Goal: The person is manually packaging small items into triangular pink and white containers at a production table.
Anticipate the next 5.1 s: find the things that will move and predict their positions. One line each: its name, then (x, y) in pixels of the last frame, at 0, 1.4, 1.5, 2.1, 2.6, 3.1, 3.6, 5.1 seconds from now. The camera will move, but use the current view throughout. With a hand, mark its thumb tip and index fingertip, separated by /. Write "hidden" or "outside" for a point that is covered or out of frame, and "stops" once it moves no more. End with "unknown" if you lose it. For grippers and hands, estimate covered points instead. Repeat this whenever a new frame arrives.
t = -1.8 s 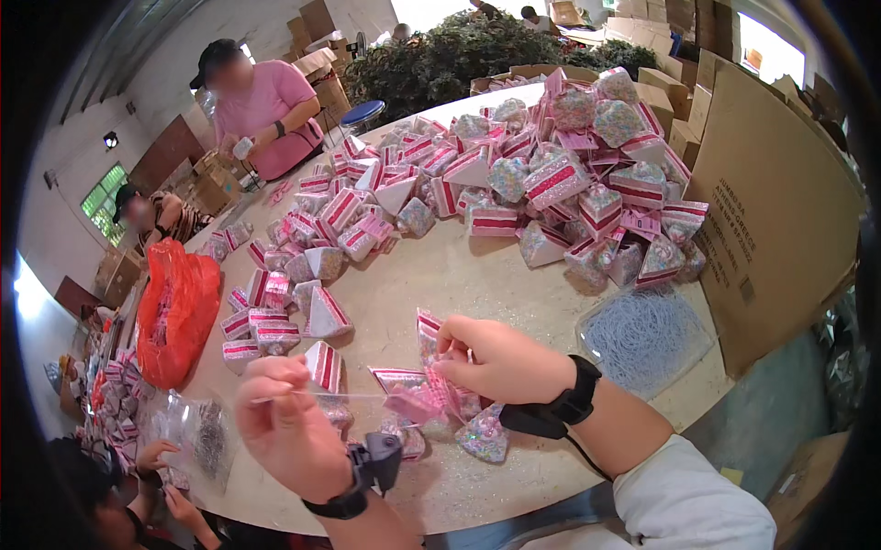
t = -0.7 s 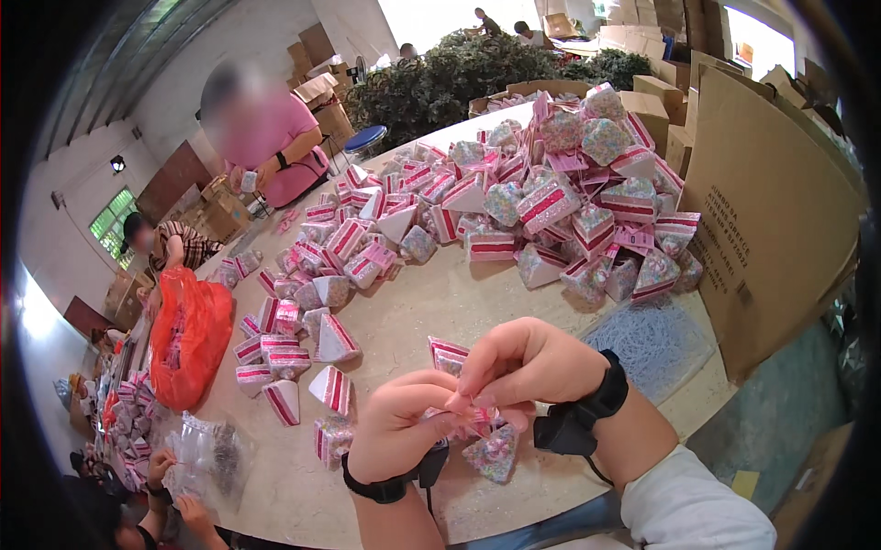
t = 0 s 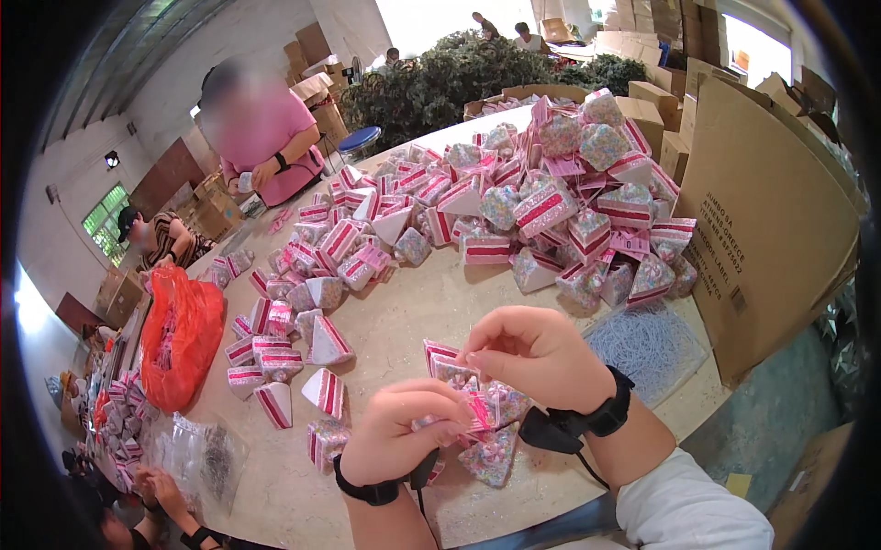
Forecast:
left hand: (462, 431)/(462, 422) (461, 392)/(466, 385) (450, 389)/(455, 382) (426, 391)/(428, 384) (423, 390)/(425, 383) (434, 382)/(435, 377) (448, 389)/(449, 383) (451, 392)/(458, 390)
right hand: (475, 367)/(465, 354) (479, 373)/(466, 365) (485, 379)/(472, 371) (490, 358)/(492, 350) (488, 348)/(493, 342) (475, 378)/(470, 367) (480, 384)/(477, 373) (461, 388)/(461, 376)

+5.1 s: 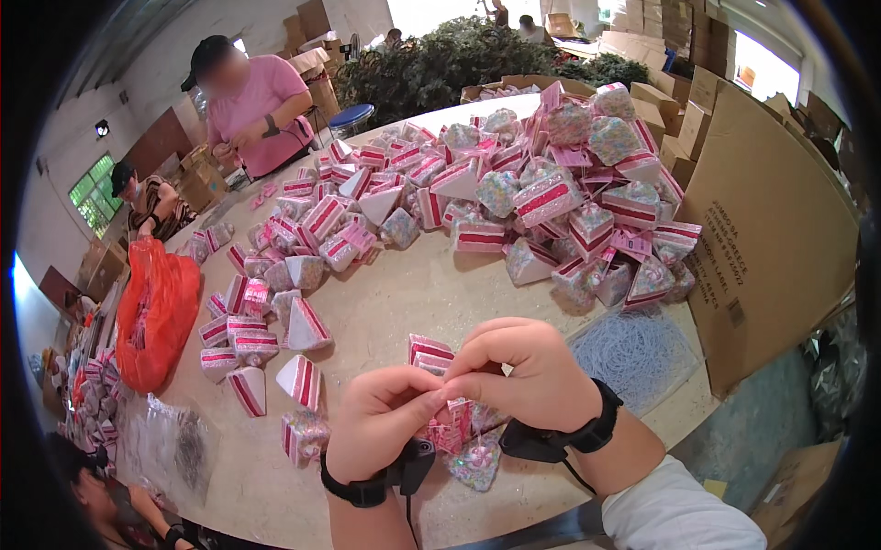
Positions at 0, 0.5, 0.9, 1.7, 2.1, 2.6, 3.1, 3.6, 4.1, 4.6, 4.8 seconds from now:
bundle of glittery cake-slice ornaments with pink tags: (456, 419) (453, 420) (452, 415) (565, 414) (543, 412) (502, 384) (399, 324) (477, 439) (495, 396) (412, 381) (418, 387)
left hand: (441, 393)/(447, 392) (447, 406)/(449, 402) (425, 403)/(430, 399) (545, 386)/(546, 345) (471, 393)/(467, 398) (227, 318)/(347, 223) (381, 401)/(378, 397) (443, 363)/(465, 388) (438, 301)/(481, 320) (436, 309)/(440, 310) (451, 316)/(450, 323)
right hand: (453, 392)/(454, 378) (448, 398)/(449, 385) (682, 224)/(682, 230) (635, 288)/(614, 292) (775, 253)/(766, 252) (626, 219)/(620, 228) (541, 255)/(538, 267) (530, 291)/(529, 297) (526, 334)/(529, 339) (473, 361)/(479, 367) (473, 362)/(480, 367)

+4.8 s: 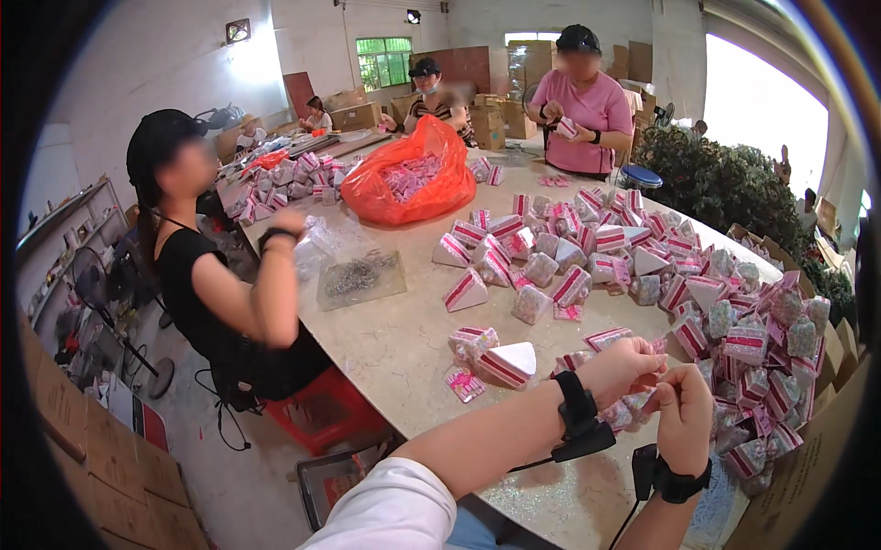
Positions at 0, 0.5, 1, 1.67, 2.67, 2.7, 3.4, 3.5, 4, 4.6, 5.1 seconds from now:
bundle of glittery cake-slice ornaments with pink tags: (613, 378) (605, 404) (613, 405) (615, 394) (593, 460) (589, 459) (564, 442) (571, 445) (712, 316) (798, 310) (799, 305)
left hand: (662, 357)/(656, 361) (633, 358)/(625, 360) (636, 369)/(627, 362) (632, 338)/(617, 345) (441, 472)/(441, 472) (440, 481)/(439, 480) (473, 460)/(475, 423) (468, 461)/(473, 421) (466, 456)/(474, 415) (470, 461)/(473, 426) (477, 454)/(480, 422)
right hand: (663, 385)/(664, 391) (636, 387)/(640, 384) (636, 372)/(639, 378) (634, 369)/(637, 360) (670, 398)/(664, 404) (663, 397)/(657, 399) (625, 436)/(626, 425) (623, 444)/(626, 435) (785, 229)/(783, 223) (828, 298)/(829, 298) (822, 321)/(823, 321)

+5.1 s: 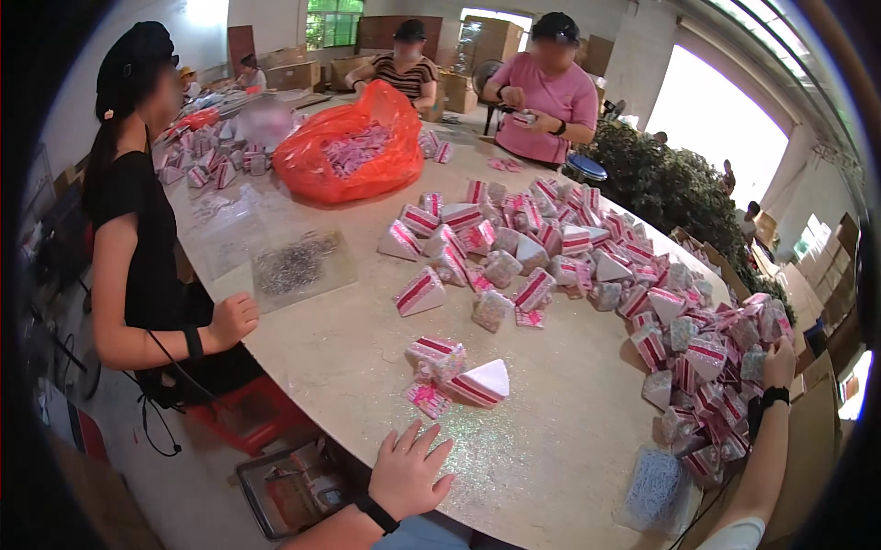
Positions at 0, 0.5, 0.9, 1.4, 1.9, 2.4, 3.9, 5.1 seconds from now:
bundle of glittery cake-slice ornaments with pink tags: (754, 330) (753, 356) stops
glittery cake-slice ornament with pink tag: (436, 357) (436, 357) (436, 357) (460, 391) (526, 444) (571, 398) (573, 428) (449, 334)
pink and white cake-slice ornament: (479, 384) (479, 384) (522, 409) (549, 390) (554, 385) (536, 424) (561, 456) (475, 341)
left hand: (450, 477)/(449, 444) (449, 475)/(448, 441) (438, 447)/(425, 392) (400, 434)/(402, 418) (513, 356)/(507, 362) (552, 344)/(546, 340) (570, 370)/(577, 369) (437, 280)/(437, 268)
right hand: (774, 347)/(775, 347) (487, 401)/(493, 349) (513, 430)/(528, 400) (516, 438)/(522, 406) (513, 438)/(512, 426) (561, 432)/(561, 423) (596, 390)/(600, 382) (509, 323)/(519, 320)

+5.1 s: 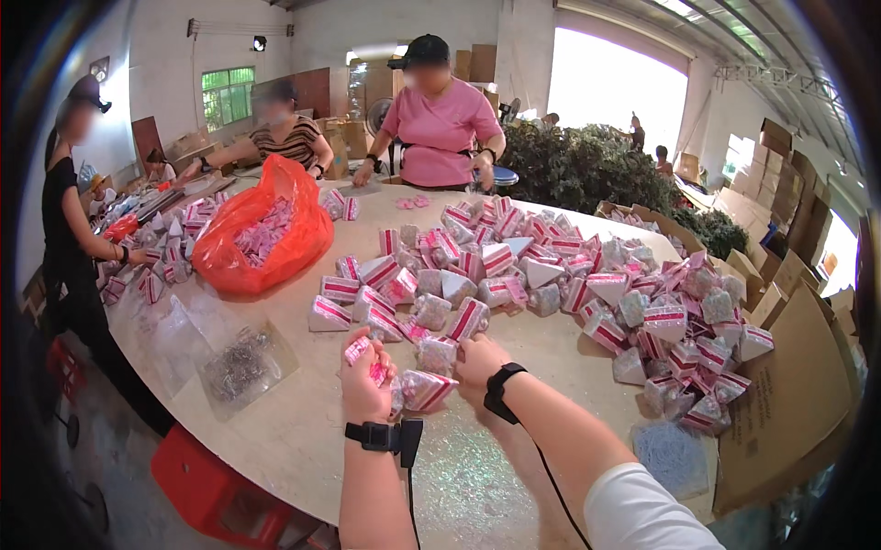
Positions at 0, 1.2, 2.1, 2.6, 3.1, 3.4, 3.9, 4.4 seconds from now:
glittery cake-slice ornament with pink tag: (396, 396) (355, 390) (470, 395) (467, 396) (477, 398) (489, 397) (503, 445) (501, 432)
pink and white cake-slice ornament: (427, 392) (385, 397) hidden hidden hidden hidden hidden hidden
left hand: (368, 348)/(365, 336) (313, 356)/(304, 349) (482, 374)/(473, 338) (470, 363)/(481, 348) (480, 369)/(487, 355) (489, 361)/(487, 344) (467, 351)/(497, 347) (473, 354)/(485, 324)
right hand: (457, 361)/(467, 354) (426, 316)/(431, 318) (489, 373)/(478, 355) (501, 352)/(501, 343) (503, 354)/(503, 347) (509, 348)/(510, 340) (502, 363)/(501, 354) (492, 363)/(494, 348)

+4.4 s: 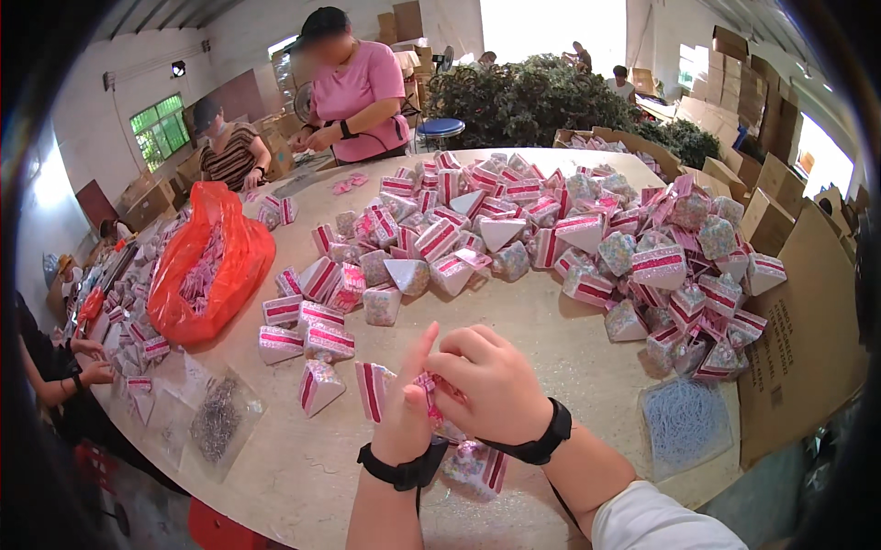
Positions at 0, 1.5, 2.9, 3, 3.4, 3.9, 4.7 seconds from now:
glittery cake-slice ornament with pink tag: (471, 465) (392, 423) (496, 489) (509, 485) (517, 473) (494, 473) (445, 444)
pink and white cake-slice ornament: hidden hidden (540, 346) (559, 344) (544, 343) (561, 363) (561, 363)
pink and white cake-slice ornament: hidden hidden (514, 340) (529, 338) (546, 331) stops
left hand: (405, 393)/(432, 326) (372, 372)/(375, 356) (494, 410)/(499, 377) (515, 413)/(517, 377) (499, 400)/(501, 377) (476, 396)/(476, 377) (409, 379)/(414, 359)
right hand: (445, 381)/(442, 364) (435, 263)/(447, 239) (545, 358)/(558, 315) (552, 357)/(572, 316) (542, 361)/(573, 305) (515, 405)/(507, 385) (577, 348)/(576, 338)

